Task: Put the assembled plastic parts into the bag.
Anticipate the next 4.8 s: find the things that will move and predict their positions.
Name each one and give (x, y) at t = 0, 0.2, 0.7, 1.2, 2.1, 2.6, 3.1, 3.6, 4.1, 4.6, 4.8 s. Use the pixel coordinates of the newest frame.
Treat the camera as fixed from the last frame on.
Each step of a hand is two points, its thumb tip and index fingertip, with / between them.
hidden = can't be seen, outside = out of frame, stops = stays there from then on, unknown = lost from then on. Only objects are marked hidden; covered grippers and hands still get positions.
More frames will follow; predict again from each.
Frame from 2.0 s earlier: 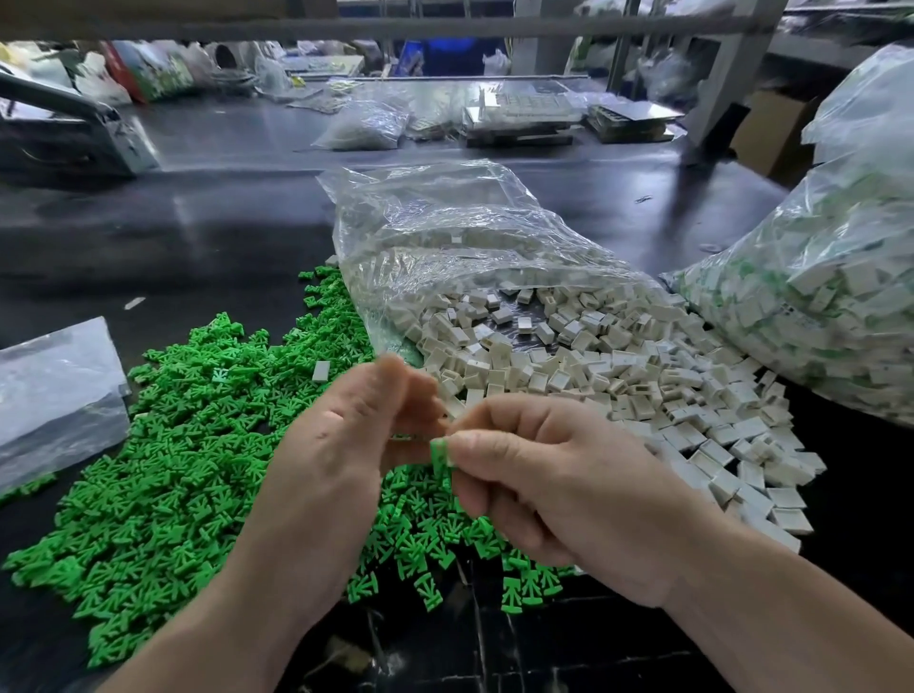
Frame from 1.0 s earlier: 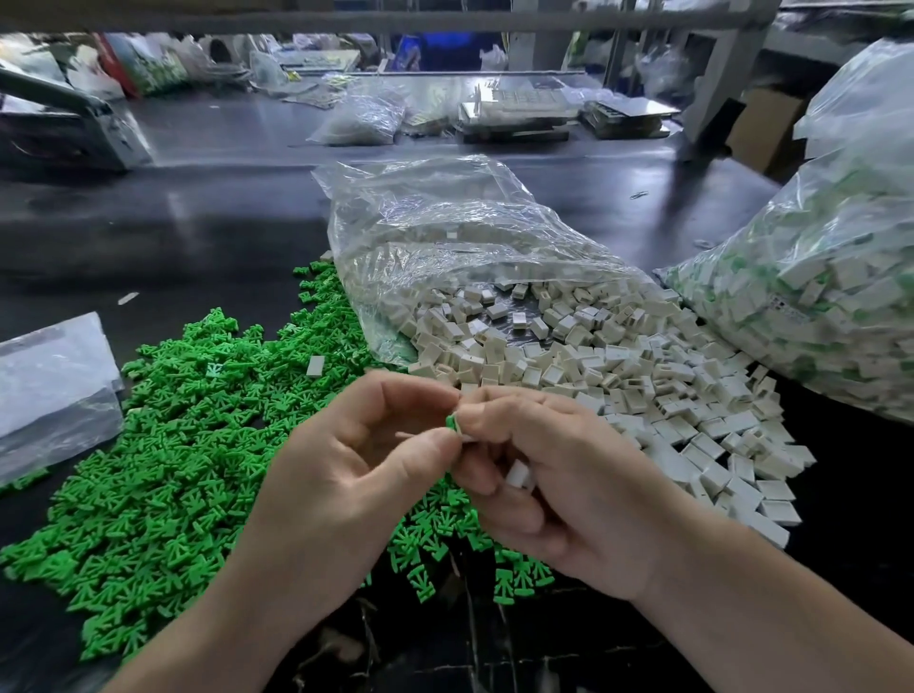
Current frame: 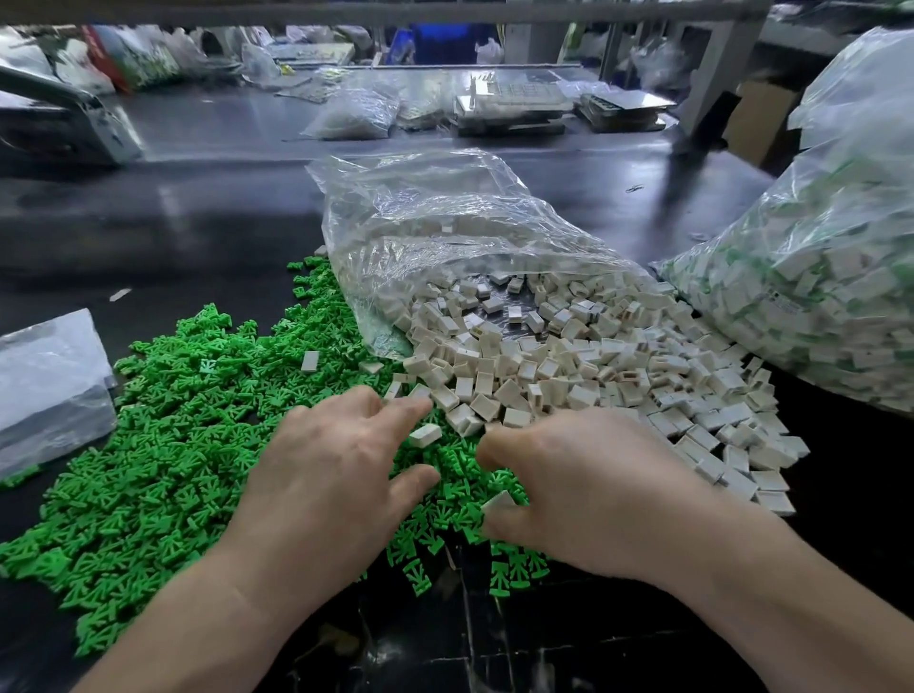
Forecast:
white plastic housing: (426, 434) (426, 443) (431, 400) (493, 381) (468, 397) (458, 392) (449, 406) (450, 412) (450, 399) (442, 395) (447, 391)
green plastic clip: hidden hidden hidden hidden hidden (421, 395) (439, 400) (443, 416) (442, 404) (431, 399) (437, 393)
handful of assembled plastic parts: hidden hidden hidden (550, 436) (540, 453) (539, 457) (535, 467) hidden hidden hidden hidden
left hand: (450, 467)/(430, 395) (440, 462)/(444, 424) (440, 407)/(447, 390) (422, 415)/(404, 374) (395, 389)/(409, 376) (405, 395)/(416, 383) (438, 409)/(436, 393) (440, 396)/(454, 387) (440, 404)/(476, 374) (434, 389)/(473, 373) (450, 408)/(469, 387)
right hand: (462, 503)/(470, 450) (449, 473)/(461, 420) (445, 417)/(434, 412) (495, 385)/(486, 391) (468, 398)/(462, 399) (467, 402)/(456, 404) (456, 407)/(452, 419) (458, 405)/(450, 426) (461, 391)/(472, 426) (456, 388)/(456, 425) (452, 399)/(445, 434)

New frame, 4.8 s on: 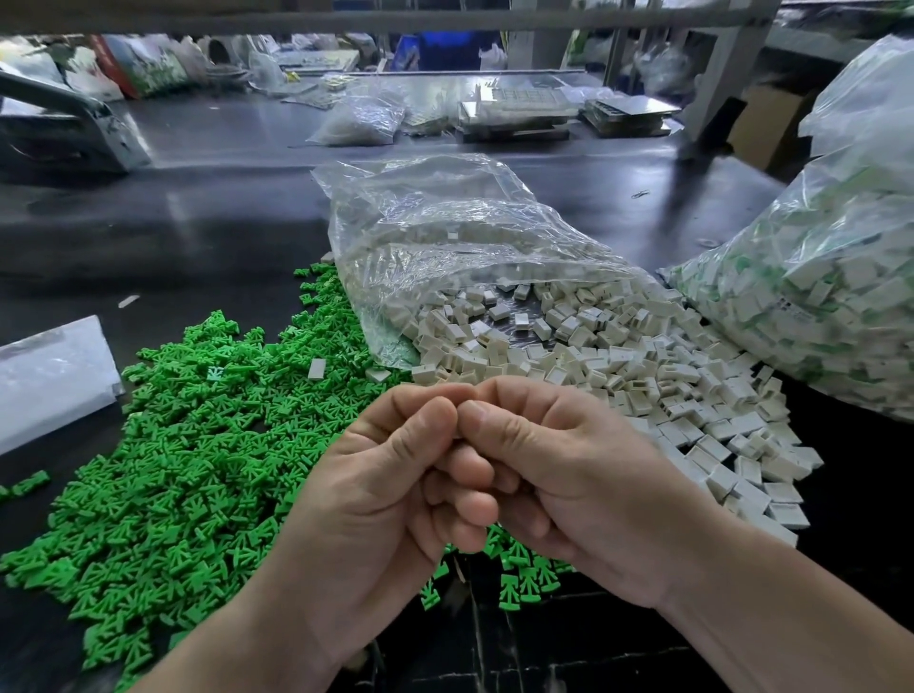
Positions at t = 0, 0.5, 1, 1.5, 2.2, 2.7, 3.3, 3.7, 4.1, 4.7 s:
green plastic clip: (447, 406) (459, 392) hidden hidden hidden hidden hidden hidden hidden hidden
white plastic housing: (510, 513) (510, 513) (510, 513) (502, 482) (490, 413) (502, 405) (467, 420) (465, 419) (464, 422) (467, 440)
green plastic clip: hidden hidden hidden hidden hidden (432, 412) (445, 408) (452, 411) (452, 420) (456, 439)
left hand: (462, 422)/(480, 399) (458, 410)/(484, 383) (452, 471)/(426, 425) (439, 470)/(426, 459) (468, 490)/(454, 448) (428, 425)/(438, 399) (440, 411)/(438, 409) (434, 412)/(444, 415) (438, 425)/(448, 427) (461, 428)/(492, 417)
right hand: (463, 411)/(456, 446) (466, 386)/(471, 428) (495, 414)/(497, 423) (486, 469)/(493, 463) (492, 433)/(493, 415) (498, 419)/(480, 391) (466, 426)/(463, 413) (468, 422)/(460, 420) (465, 423)/(458, 420) (471, 439)/(449, 461)

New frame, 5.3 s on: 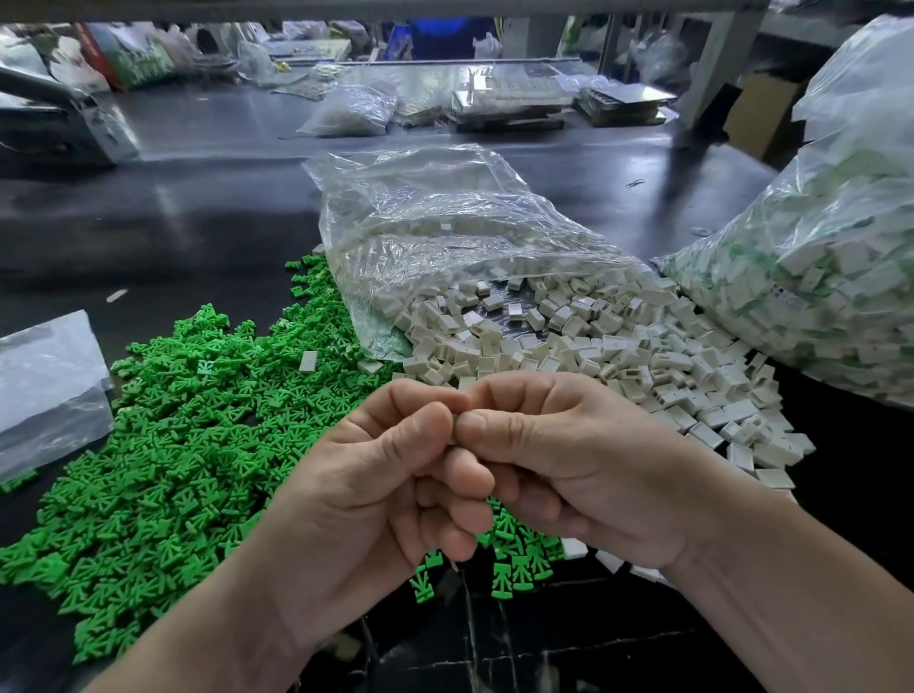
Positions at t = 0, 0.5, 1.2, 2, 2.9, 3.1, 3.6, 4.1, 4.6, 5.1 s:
white plastic housing: hidden hidden hidden (503, 394) (479, 410) (484, 400) (466, 406) (454, 408) (451, 403) (468, 393)
handful of assembled plastic parts: hidden hidden hidden (562, 428) (552, 435) (550, 437) (531, 450) (523, 454) (522, 452) (527, 446)
left hand: (454, 422)/(472, 405) (448, 400)/(482, 384) (441, 469)/(417, 432) (424, 414)/(435, 398) (443, 420)/(455, 390) (454, 422)/(450, 397) (447, 426)/(453, 406) (440, 396)/(476, 379) (440, 404)/(474, 372) (450, 407)/(465, 381)
right hand: (453, 423)/(449, 444) (461, 415)/(441, 444) (520, 421)/(516, 401) (499, 381)/(508, 394) (463, 429)/(453, 420) (479, 415)/(484, 407) (454, 413)/(455, 420) (461, 401)/(452, 444) (449, 397)/(428, 433) (446, 395)/(421, 427)

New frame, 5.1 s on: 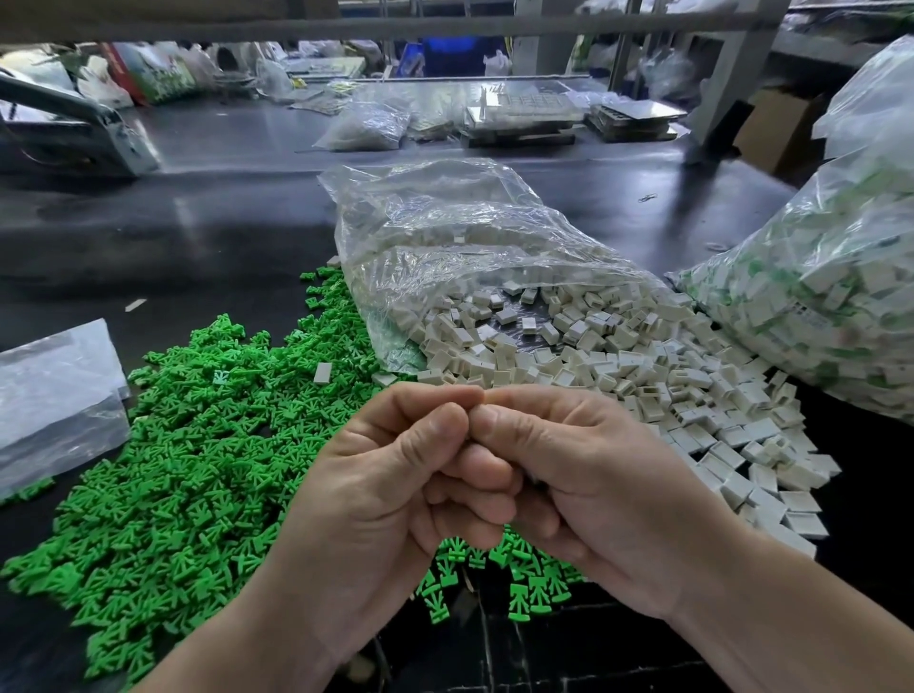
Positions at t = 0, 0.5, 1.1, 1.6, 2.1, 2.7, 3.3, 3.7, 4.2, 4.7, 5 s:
white plastic housing: (489, 410) (505, 400) hidden hidden hidden hidden hidden hidden hidden hidden hidden
white plastic housing: hidden hidden hidden (433, 392) (489, 425) (489, 409) (474, 432) (476, 428) (476, 431) (470, 435) (468, 430)
green plastic clip: hidden hidden hidden hidden hidden hidden (448, 418) (463, 424) (466, 432) stops
handful of assembled plastic parts: (549, 466) (554, 460) (580, 435) (557, 467) (554, 471) (561, 463) (545, 486) (546, 490) (554, 490) stops
left hand: (474, 426)/(487, 398) (413, 402)/(444, 387) (424, 454)/(436, 418) (433, 409)/(434, 363) (494, 442)/(471, 369) (440, 447)/(434, 449) (444, 428)/(443, 412) (451, 431)/(461, 420) (470, 439)/(506, 390) (465, 428)/(500, 404) (467, 429)/(497, 399)
right hand: (467, 412)/(440, 443) (496, 408)/(498, 422) (532, 397)/(513, 379) (493, 431)/(479, 424) (487, 410)/(493, 440) (493, 418)/(482, 415) (467, 421)/(471, 439) (476, 418)/(476, 438) (480, 416)/(467, 439) (473, 425)/(444, 444) (472, 420)/(460, 462)

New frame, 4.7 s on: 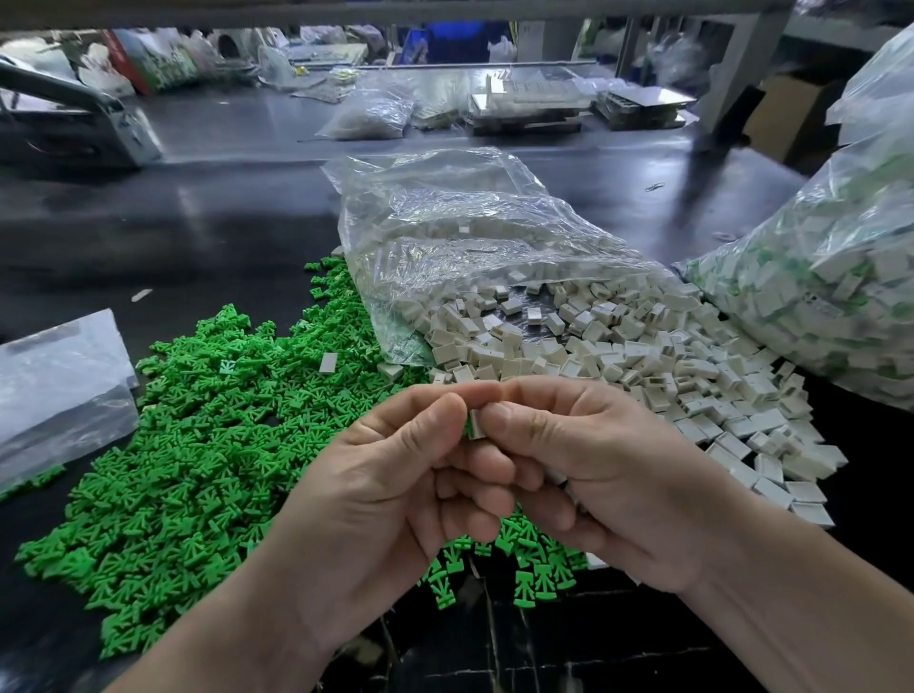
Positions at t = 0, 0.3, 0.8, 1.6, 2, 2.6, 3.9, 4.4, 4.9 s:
white plastic housing: (477, 423) (475, 418) (483, 408) (472, 407) (472, 405) (472, 403) hidden hidden hidden
white plastic housing: hidden hidden hidden hidden hidden hidden hidden (498, 430) (512, 397)
handful of assembled plastic parts: (564, 486) (564, 481) (564, 472) hidden hidden hidden (535, 496) (555, 469) (564, 441)
left hand: (473, 415)/(507, 392) (475, 417)/(504, 388) (474, 412)/(504, 370) unknown
right hand: (480, 413)/(451, 432) (479, 409)/(466, 450) (483, 389)/(497, 441) (483, 389)/(480, 432) (467, 392)/(486, 447) (477, 392)/(485, 444) (449, 433)/(464, 453) (490, 420)/(497, 444) (505, 395)/(520, 406)

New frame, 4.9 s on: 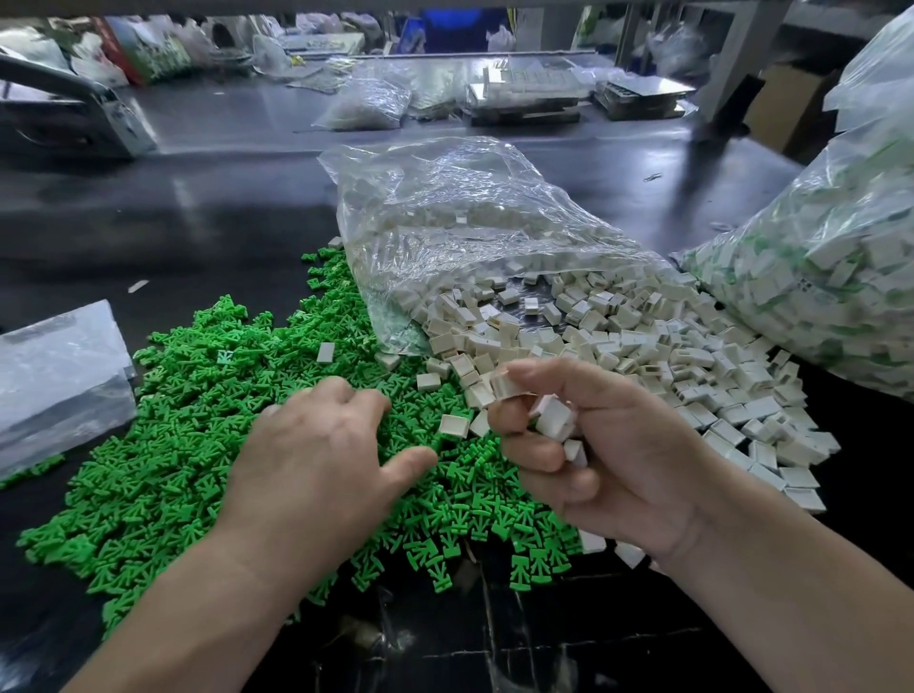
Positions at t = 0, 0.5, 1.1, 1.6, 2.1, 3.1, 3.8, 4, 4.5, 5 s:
white plastic housing: (507, 383) (507, 380) (473, 405) (470, 399) (463, 401) (469, 391) (483, 387) (480, 390) (478, 396) (478, 408)
green plastic clip: hidden hidden (447, 400) (452, 402) (441, 398) (446, 390) (467, 390) (466, 393) (466, 396) hidden
handful of assembled plastic parts: (558, 426) (563, 428) (536, 464) (528, 460) (525, 469) (530, 460) (545, 457) (548, 459) (548, 462) (550, 473)
left hand: (442, 433)/(396, 399) (403, 403)/(412, 394) (423, 392)/(435, 371) (441, 388)/(449, 364) (428, 375)/(433, 355) (423, 376)/(424, 355) (456, 395)/(500, 365) (457, 393)/(502, 368) (459, 395)/(497, 379) (479, 407)/(495, 387)
right hand: (500, 381)/(516, 392) (501, 375)/(511, 390) (468, 400)/(470, 416) (469, 394)/(467, 408) (461, 407)/(461, 418) (471, 392)/(463, 390) (485, 383)/(489, 418) (481, 385)/(491, 427) (470, 395)/(462, 425) (476, 400)/(472, 437)

